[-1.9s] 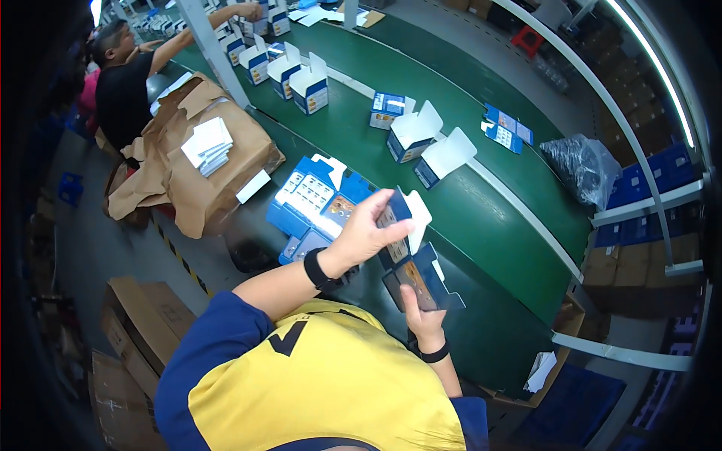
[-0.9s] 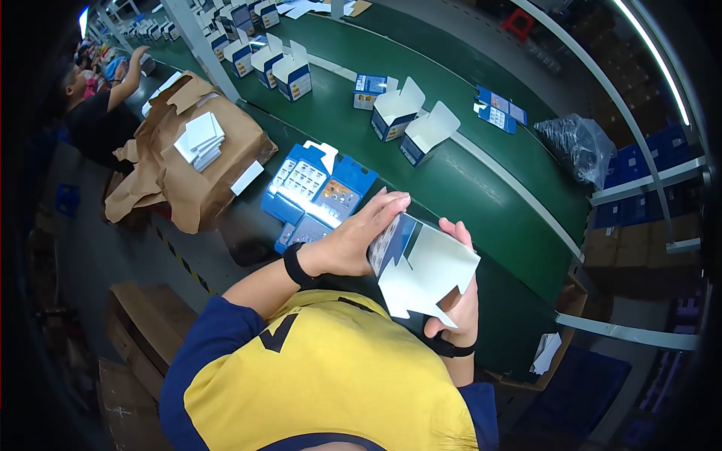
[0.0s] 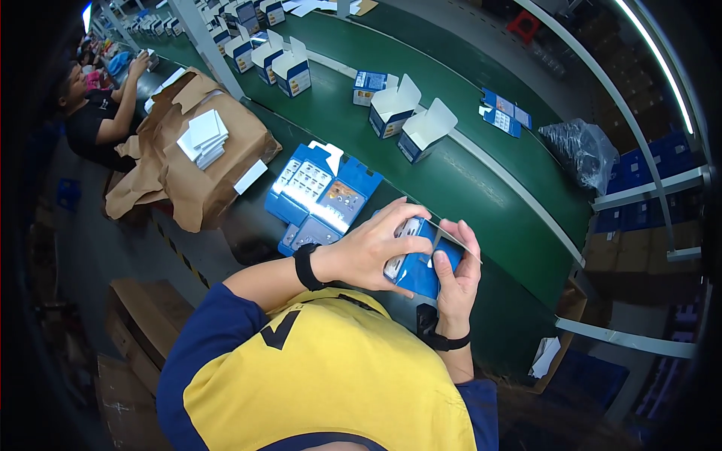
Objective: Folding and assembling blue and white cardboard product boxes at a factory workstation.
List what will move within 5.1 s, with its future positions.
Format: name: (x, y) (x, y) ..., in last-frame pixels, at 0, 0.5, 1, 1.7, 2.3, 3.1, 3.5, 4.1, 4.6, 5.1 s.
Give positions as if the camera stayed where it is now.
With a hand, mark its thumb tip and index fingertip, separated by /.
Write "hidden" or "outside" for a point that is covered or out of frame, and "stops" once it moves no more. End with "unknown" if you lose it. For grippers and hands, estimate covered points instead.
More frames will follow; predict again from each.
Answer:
blue and white cardboard box: (424, 257) (408, 262) (421, 271) (447, 147) (386, 113) stops
blue and white cardboard box: (323, 198) (323, 198) (323, 198) (325, 204) (362, 219) (436, 258) (452, 272) (443, 266) (427, 266) (431, 268)
left hand: (411, 295)/(434, 247) (398, 296)/(441, 233) (410, 304)/(440, 228) (318, 214)/(304, 158) (367, 196)/(343, 164) (412, 299)/(430, 211) (412, 292)/(449, 243) (420, 299)/(451, 245) (413, 298)/(459, 244) (407, 302)/(447, 238)
right hand: (445, 260)/(460, 219) (413, 258)/(428, 221) (466, 251)/(463, 213) (433, 169)/(475, 149) (436, 229)/(417, 206) (424, 301)/(473, 233) (446, 285)/(487, 231) (459, 265)/(484, 223) (428, 254)/(444, 218) (461, 242)/(452, 224)

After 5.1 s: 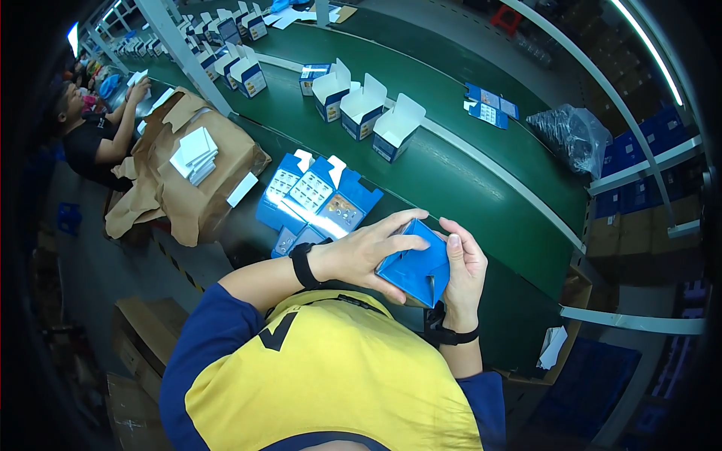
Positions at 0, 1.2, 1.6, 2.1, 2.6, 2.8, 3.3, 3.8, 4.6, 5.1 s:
blue and white cardboard box: (417, 265) (428, 253) (426, 200) (420, 146) stops
blue and white cardboard box: (327, 205) (327, 205) (327, 205) (319, 212) (348, 202) (391, 230) (469, 281) (496, 309) (477, 308) (485, 318)
left hand: (401, 301)/(432, 234) (426, 285)/(443, 235) (368, 231)/(392, 201) (323, 221)/(319, 165) (346, 171)/(324, 155) (381, 204)/(373, 182) (426, 303)/(456, 230) (451, 326)/(478, 294) (436, 326)/(471, 268) (445, 328)/(466, 258)
right hand: (450, 238)/(441, 221) (516, 266)/(489, 203) (451, 219)/(450, 196) (409, 190)/(436, 189) (359, 246)/(399, 208) (389, 260)/(426, 223) (468, 327)/(508, 254) (522, 303)/(520, 251) (443, 295)/(456, 248) (489, 281)/(483, 241)

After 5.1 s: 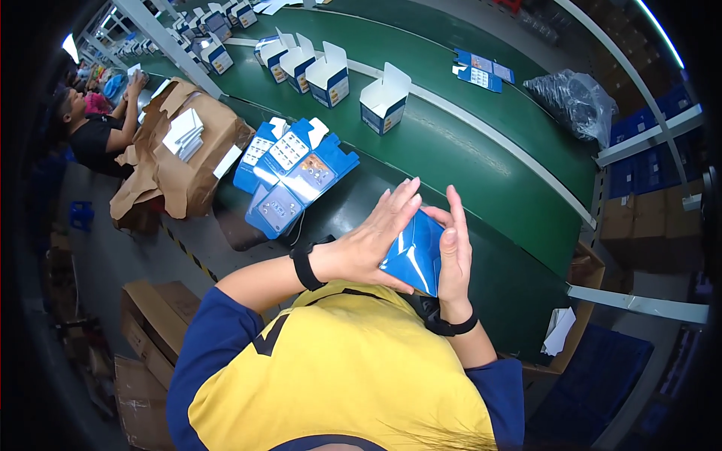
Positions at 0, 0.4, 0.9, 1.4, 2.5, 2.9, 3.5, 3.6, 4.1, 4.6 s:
blue and white cardboard box: (414, 253) (410, 208) (431, 118) (384, 88) stops
blue and white cardboard box: (299, 176) (299, 176) (311, 181) (379, 178) (406, 221) (409, 221) (392, 220) (391, 218) (394, 233) (396, 245)
flat blue box blank: hidden hidden hidden (334, 213) (374, 198) stops
left hand: (413, 286)/(426, 201) (391, 241)/(430, 256) (302, 178)/(296, 127) (346, 164)/(343, 147) (380, 236)/(386, 178) (396, 259)/(413, 210) (389, 263)/(404, 185) (390, 262)/(403, 182) (387, 276)/(400, 204) (392, 286)/(406, 208)
right hand: (455, 229)/(454, 188) (448, 216)/(428, 201) (422, 149)/(461, 129) (381, 204)/(386, 191) (408, 239)/(443, 176) (449, 216)/(460, 171) (395, 219)/(409, 173) (391, 219)/(404, 175) (427, 206)/(428, 176) (411, 233)/(411, 187)

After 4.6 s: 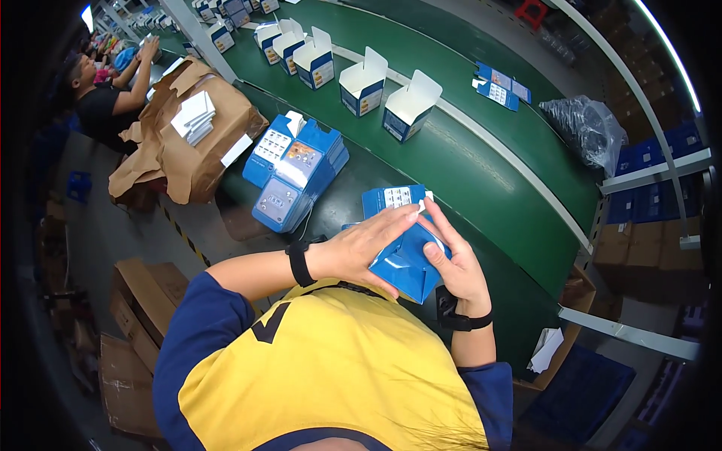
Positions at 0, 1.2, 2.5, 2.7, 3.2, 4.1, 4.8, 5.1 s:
blue and white cardboard box: (408, 259) (434, 122) stops
blue and white cardboard box: (290, 170) (285, 168) (385, 190) (429, 229) (444, 249) (440, 253) (456, 251) (441, 210)
left hand: (396, 297)/(421, 224) (293, 171)/(270, 116) (366, 154)/(355, 136) (410, 292)/(431, 216) (413, 265)/(441, 199) (412, 293)/(444, 223) (425, 287)/(450, 206) (398, 238)/(429, 260)
right hand: (422, 248)/(426, 201) (418, 179)/(456, 166) (385, 220)/(432, 180) (425, 240)/(471, 192) (439, 282)/(484, 205) (430, 250)/(450, 206) (499, 224)/(499, 189) (462, 205)/(434, 191)

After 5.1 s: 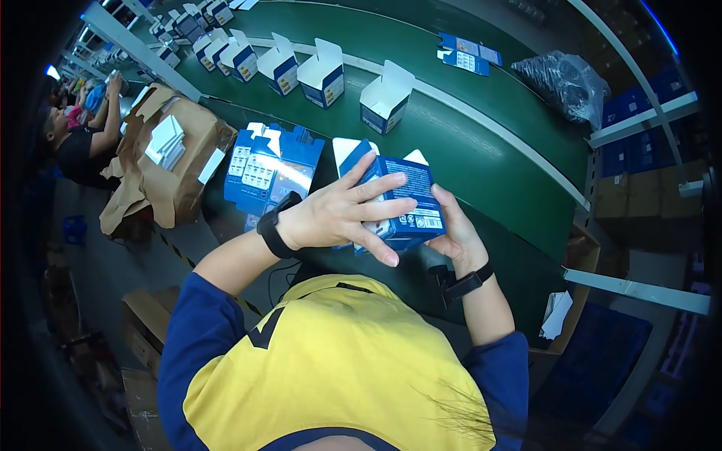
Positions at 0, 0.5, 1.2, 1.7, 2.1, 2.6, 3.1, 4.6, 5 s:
blue and white cardboard box: (397, 201) (437, 122) (379, 94) stops
blue and white cardboard box: (276, 171) (286, 183) (336, 180) (368, 194) (355, 216) (322, 217) (325, 216) (385, 82) (338, 82)
blue and white cardboard box: hidden hidden (255, 176) (255, 176) (255, 176) (255, 176) (255, 176) (266, 181) (281, 177)
left hand: (378, 228)/(406, 248) (282, 201)/(262, 154) (339, 177)/(320, 132) (372, 256)/(371, 164) (374, 258)/(377, 192) (380, 264)/(379, 180) (378, 265)/(392, 182) (267, 183)/(240, 137) (263, 179)/(242, 142)
right hand: (436, 184)/(408, 173) (426, 146)/(463, 125) (361, 232)/(362, 193) (397, 247)/(440, 158) (394, 218)/(433, 156) (393, 222)/(412, 161) (379, 211)/(390, 167) (420, 137)/(468, 112) (403, 145)/(446, 126)

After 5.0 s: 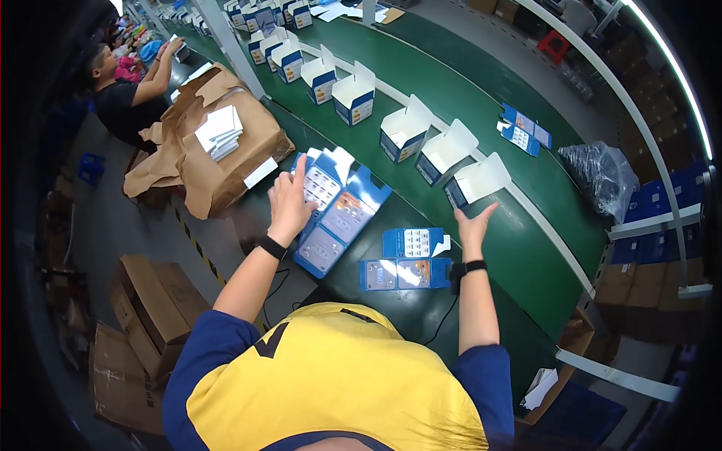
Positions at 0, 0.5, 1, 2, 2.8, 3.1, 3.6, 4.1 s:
blue and white cardboard box: (335, 211) (418, 260) (445, 268) (448, 282) (427, 281) (424, 291) (442, 278) (484, 185)
left hand: (317, 207)/(306, 164) (412, 239)/(408, 196) (415, 316)/(432, 262) (418, 301)/(442, 270) (413, 316)/(449, 247) (401, 325)/(445, 248) (424, 304)/(453, 290) (314, 207)/(297, 158)
right hand: (451, 209)/(492, 200) (398, 294)/(424, 253) (424, 293)/(502, 240) (493, 286)/(491, 232) (426, 276)/(441, 237) (425, 285)/(437, 242) (493, 251)/(472, 235) (462, 204)/(508, 190)

